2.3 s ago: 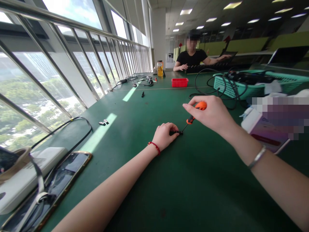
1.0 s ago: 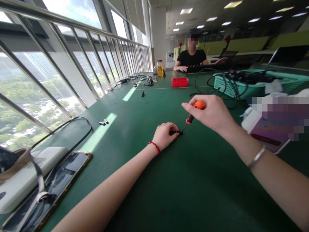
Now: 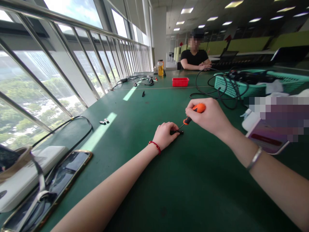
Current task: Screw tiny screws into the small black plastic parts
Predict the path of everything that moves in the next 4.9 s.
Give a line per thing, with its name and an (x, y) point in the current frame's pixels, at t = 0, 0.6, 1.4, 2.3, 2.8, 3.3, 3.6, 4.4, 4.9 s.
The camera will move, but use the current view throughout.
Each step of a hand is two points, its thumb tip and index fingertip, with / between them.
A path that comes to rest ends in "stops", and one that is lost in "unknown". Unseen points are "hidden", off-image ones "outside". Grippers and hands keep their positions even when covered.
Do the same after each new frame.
orange and black screwdriver: (190, 118) (187, 114) (188, 114) (180, 112) (182, 111) (183, 113) (181, 112) (184, 113) (184, 114)
right hand: (187, 111)/(190, 116) (184, 111)/(186, 106) (184, 110)/(186, 105) (172, 97)/(180, 105) (179, 97)/(184, 105) (181, 96)/(184, 106) (175, 97)/(183, 107) (177, 99)/(185, 108) (179, 99)/(185, 110)

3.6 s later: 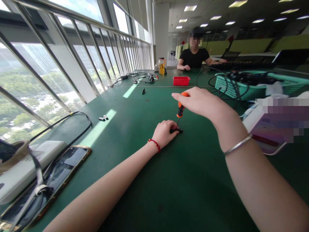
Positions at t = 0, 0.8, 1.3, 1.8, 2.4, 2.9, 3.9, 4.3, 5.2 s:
orange and black screwdriver: (181, 110) (183, 111) (184, 113) (184, 112) (182, 111) (182, 111) (180, 113) (203, 108) (185, 125)
right hand: (176, 95)/(183, 105) (178, 97)/(185, 106) (179, 97)/(185, 108) (180, 101)/(183, 105) (178, 98)/(185, 107) (178, 100)/(184, 103) (176, 110)/(177, 113) (198, 99)/(196, 109) (184, 131)/(182, 130)

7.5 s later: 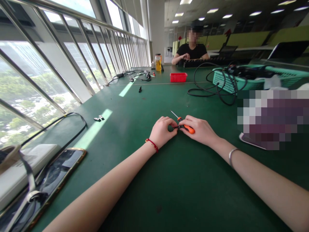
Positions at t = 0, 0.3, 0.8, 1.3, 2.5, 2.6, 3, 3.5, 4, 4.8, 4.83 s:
orange and black screwdriver: (183, 122) (183, 123) (183, 123) (191, 116) (199, 112) (198, 112) (198, 115) (196, 116) (196, 115) (196, 110) (193, 113)
right hand: (182, 129)/(179, 127) (182, 129)/(179, 126) (182, 129)/(179, 127) (189, 118)/(190, 113) (195, 106)/(200, 109) (195, 108)/(200, 107) (191, 108)/(196, 111) (188, 112)/(192, 109) (188, 113)/(191, 108) (191, 112)/(188, 107) (188, 115)/(186, 111)

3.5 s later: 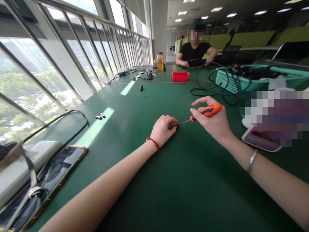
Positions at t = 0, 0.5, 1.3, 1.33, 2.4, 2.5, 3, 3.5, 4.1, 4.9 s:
orange and black screwdriver: (199, 115) (198, 115) (199, 110) (195, 113) (190, 120) stops
small black plastic part: (175, 126) (175, 126) (175, 125) (175, 125) (176, 124) (176, 125) (172, 127) (108, 124) stops
left hand: (175, 127)/(178, 125) (175, 127)/(178, 125) (175, 126)/(177, 124) (176, 126)/(177, 123) (175, 124)/(175, 124) (175, 125)/(175, 124) (172, 128)/(174, 128) (111, 125)/(108, 124) (106, 125)/(103, 124) (107, 125)/(104, 124)
right hand: (190, 111)/(195, 108) (190, 113)/(194, 108) (193, 111)/(191, 107) (190, 114)/(188, 110) (185, 124)/(183, 121) (187, 122)/(185, 121) stops

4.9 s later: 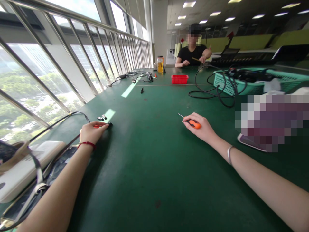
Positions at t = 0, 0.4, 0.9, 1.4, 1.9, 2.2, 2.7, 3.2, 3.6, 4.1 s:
orange and black screwdriver: (190, 122) (190, 121) (190, 121) (190, 119) (195, 115) (196, 119) (196, 118) (197, 119) (198, 124) (198, 124)
small black plastic part: (110, 126) (109, 126) (110, 125) (163, 127) (172, 126) stops
left hand: (109, 126)/(106, 125) (109, 126)/(106, 126) (109, 125)/(105, 126) (163, 128)/(164, 128) (172, 126)/(173, 126) stops
right hand: (186, 124)/(184, 124) (186, 124)/(184, 124) (186, 124)/(184, 124) (188, 124)/(184, 120) (189, 117)/(190, 116) (190, 118)/(192, 122) (189, 118)/(192, 122) (188, 121)/(194, 117) stops

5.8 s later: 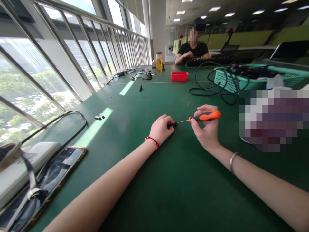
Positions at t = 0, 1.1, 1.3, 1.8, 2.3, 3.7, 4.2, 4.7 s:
orange and black screwdriver: (198, 118) (197, 128) (196, 127) (201, 123) stops
right hand: (190, 120)/(200, 112) (189, 120)/(193, 127) (188, 121)/(192, 128) (194, 115)/(197, 123) (192, 115)/(196, 122) (192, 115)/(196, 117) (193, 117)/(196, 119) (194, 115)/(196, 122)

